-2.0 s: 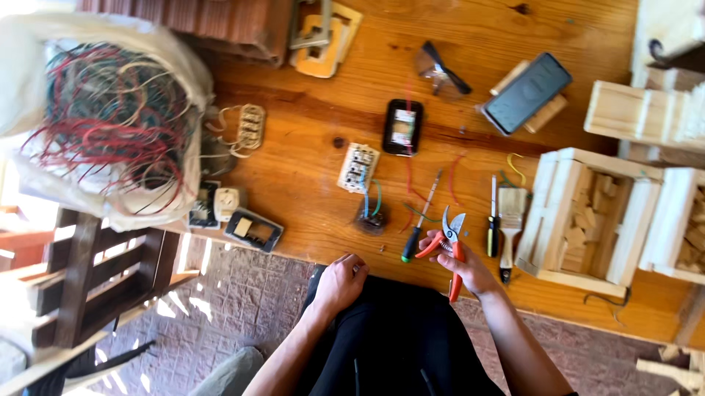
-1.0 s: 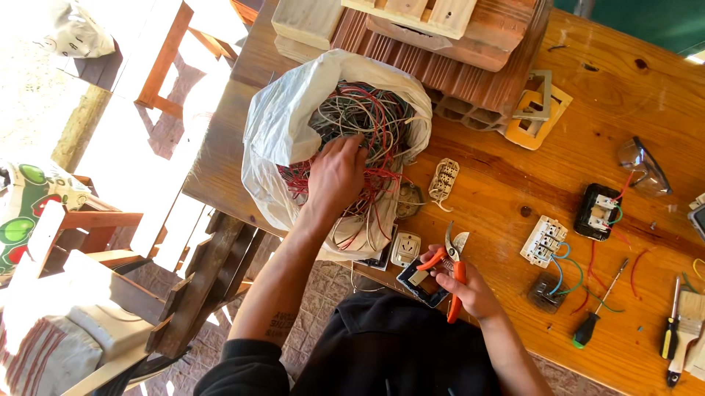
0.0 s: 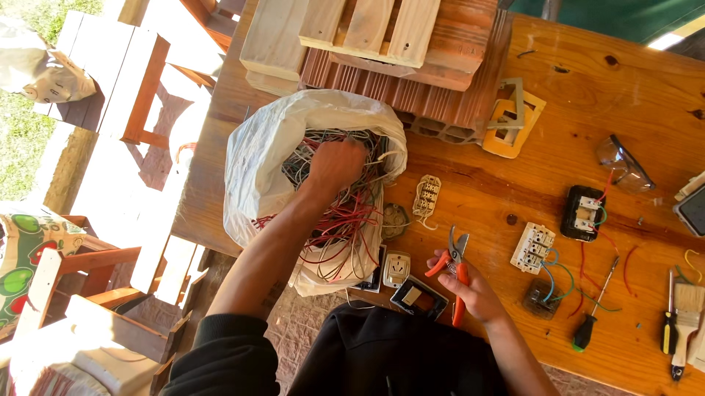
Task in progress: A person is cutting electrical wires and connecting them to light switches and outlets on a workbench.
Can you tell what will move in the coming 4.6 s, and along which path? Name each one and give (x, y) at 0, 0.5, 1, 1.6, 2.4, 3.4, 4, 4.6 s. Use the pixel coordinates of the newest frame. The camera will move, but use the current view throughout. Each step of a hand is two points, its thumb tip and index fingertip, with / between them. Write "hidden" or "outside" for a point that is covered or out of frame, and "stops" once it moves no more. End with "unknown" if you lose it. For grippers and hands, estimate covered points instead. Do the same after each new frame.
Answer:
orange-handled pruning shears: (454, 261) (460, 260) (457, 259) (458, 264) (435, 260) (431, 263) (426, 260) (356, 228)
left hand: (353, 157)/(354, 160) (380, 138)/(372, 144) (370, 148)/(373, 142) (361, 142)/(369, 141) (334, 247)/(343, 237) (280, 214)/(282, 193) (320, 202)/(318, 201) (317, 189)/(314, 193)
right hand: (443, 276)/(434, 256) (447, 277)/(443, 253) (444, 276)/(441, 252) (444, 281)/(442, 257) (424, 275)/(422, 253) (421, 278)/(419, 258) (414, 277)/(410, 257) (363, 243)/(349, 251)

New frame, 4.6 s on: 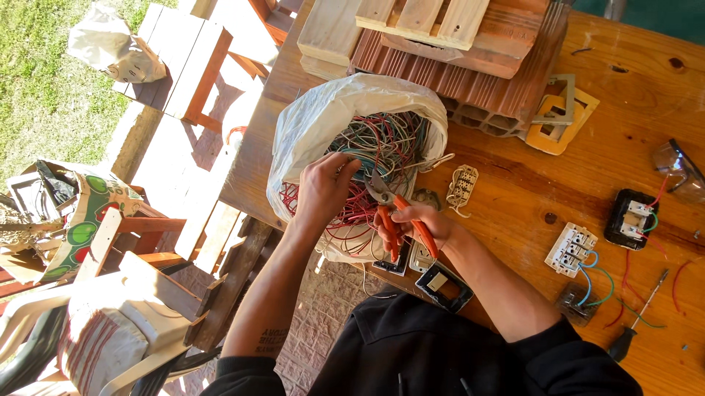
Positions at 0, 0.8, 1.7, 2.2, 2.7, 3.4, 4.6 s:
orange-handled pruning shears: (390, 205) (381, 193) (384, 201) (486, 246) (573, 314) (697, 379) (686, 383)
short teal wire piece: (355, 166) (355, 162) (350, 158) (444, 195) (584, 284) (703, 349) (701, 354)
left hand: (357, 162)/(354, 166) (356, 156)/(349, 167) (338, 143)/(347, 148) (438, 207)/(446, 193) (578, 287)/(580, 287) (698, 352)/(701, 348) (701, 354)/(682, 361)
right hand: (396, 218)/(380, 227) (375, 204)/(374, 212) (385, 217)/(363, 209) (459, 264)/(453, 239) (547, 334)/(553, 310) outside/(657, 369) outside/(663, 390)

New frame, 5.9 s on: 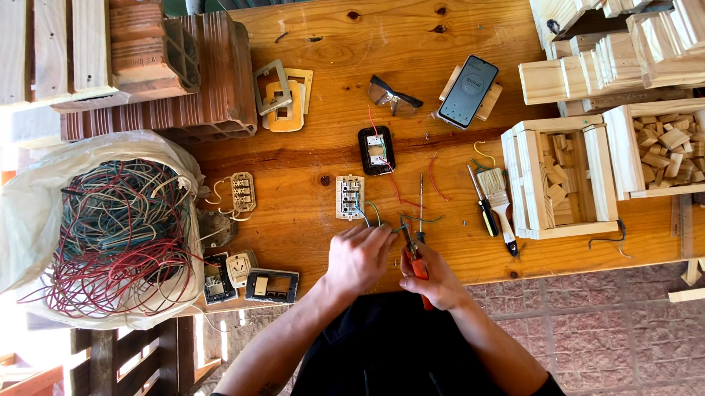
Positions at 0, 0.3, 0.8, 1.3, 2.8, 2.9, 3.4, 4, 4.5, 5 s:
orange-handled pruning shears: (413, 254) (412, 257) (447, 239) (448, 234) (404, 258) stops
short teal wire piece: (397, 230) (397, 231) (383, 231) (400, 248) (385, 238) (385, 238) (382, 237) (383, 234) stops
left hand: (391, 237)/(392, 234) (393, 232)/(392, 250) (378, 235)/(383, 242) (393, 250)/(393, 256) (380, 242)/(383, 246) (381, 242)/(383, 246) (385, 246)/(382, 235) (376, 240)/(378, 238) (379, 233)/(375, 245) (381, 229)/(381, 246)
right hand: (399, 282)/(409, 273) (398, 284)/(406, 274) (412, 251)/(427, 240) (408, 248)/(431, 238) (391, 292)/(390, 281) (390, 291)/(393, 282) (388, 287)/(397, 279) stops

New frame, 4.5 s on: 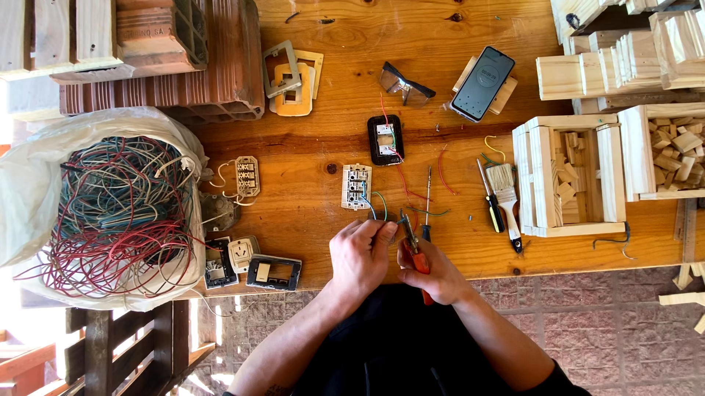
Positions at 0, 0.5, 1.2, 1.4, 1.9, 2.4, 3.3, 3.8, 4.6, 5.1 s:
orange-handled pruning shears: (414, 246) (414, 247) (420, 245) (452, 229) (457, 230) (463, 225) (467, 226) (462, 213) (455, 213) (458, 209)
short teal wire piece: (394, 224) (394, 222) (387, 214) (395, 222) (407, 236) (409, 231) (412, 233) (406, 224) (402, 227) (413, 232)
left hand: (390, 224)/(385, 236) (391, 220)/(390, 238) (379, 214)/(388, 235) (388, 225)/(389, 228) (400, 238)/(399, 241) (404, 235)/(403, 235) (408, 237)/(406, 234) (402, 227)/(398, 229) (397, 231)/(397, 231) (405, 233)/(406, 233)
right hand: (396, 275)/(405, 267) (397, 274)/(406, 267) (394, 265)/(403, 258) (415, 236)/(432, 229) (412, 238)/(437, 233) (416, 230)/(442, 226) (421, 230)/(446, 225) (425, 226)/(441, 212) (443, 209)/(460, 198) (422, 235)/(418, 243)

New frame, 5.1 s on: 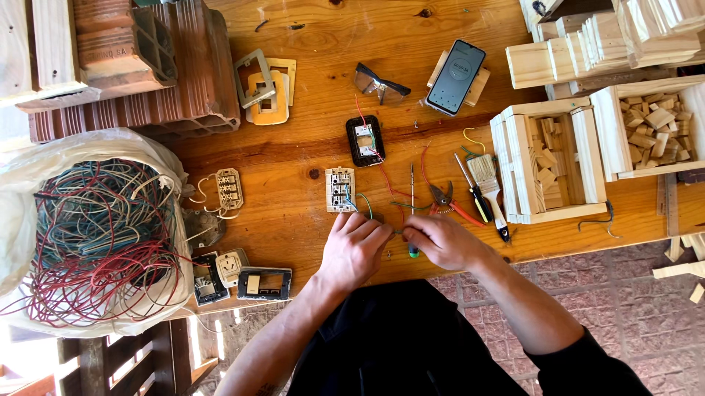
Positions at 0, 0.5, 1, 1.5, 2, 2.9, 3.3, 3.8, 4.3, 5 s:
short teal wire piece: (398, 231) (397, 230) (399, 235) (335, 210) (361, 226) (377, 296) (376, 290) (333, 286) (327, 311) (323, 280)
left hand: (389, 233)/(390, 233) (389, 229)/(386, 233) (390, 232)/(387, 236) (330, 215)/(334, 218) (358, 226)/(364, 224) (382, 279)/(394, 284) (383, 276)/(392, 283) (353, 275)/(358, 274) (361, 288)/(371, 283) (347, 262)/(359, 262)
right hand: (407, 233)/(404, 242) (403, 234)/(411, 233) (407, 238)/(413, 236) (473, 193)/(468, 188) (440, 211)/(459, 198) (425, 225)/(457, 201) (425, 226)/(457, 201) (423, 222)/(437, 200) (363, 293)/(360, 281) (380, 260)/(369, 240)

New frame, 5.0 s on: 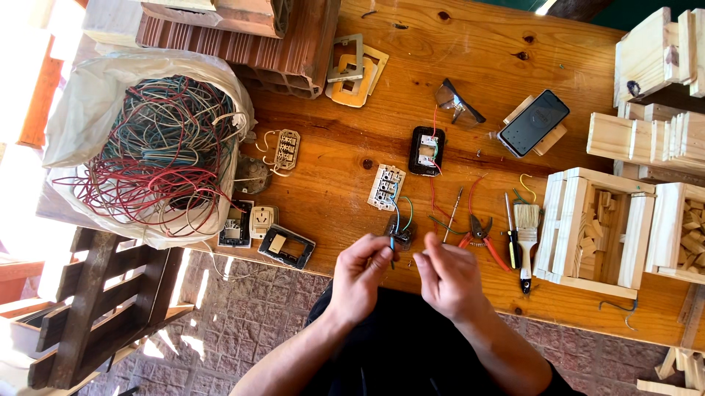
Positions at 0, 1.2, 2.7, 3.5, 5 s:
orange-handled pruning shears: (479, 236) (479, 236) (479, 236) (479, 236) (256, 203)
short teal wire piece: (392, 249) (339, 215) (325, 153) stops
white triple switch module: (387, 187) (387, 187) (403, 192) (394, 195) (394, 195)
left hand: (390, 249)/(402, 253) (330, 231)/(327, 219) (407, 209)/(387, 197) (386, 236)/(390, 231) (248, 262)/(242, 254)
right hand: (422, 258)/(425, 234) (342, 227)/(339, 224) (422, 252)/(472, 239) (447, 259)/(479, 246) (244, 229)/(246, 216)

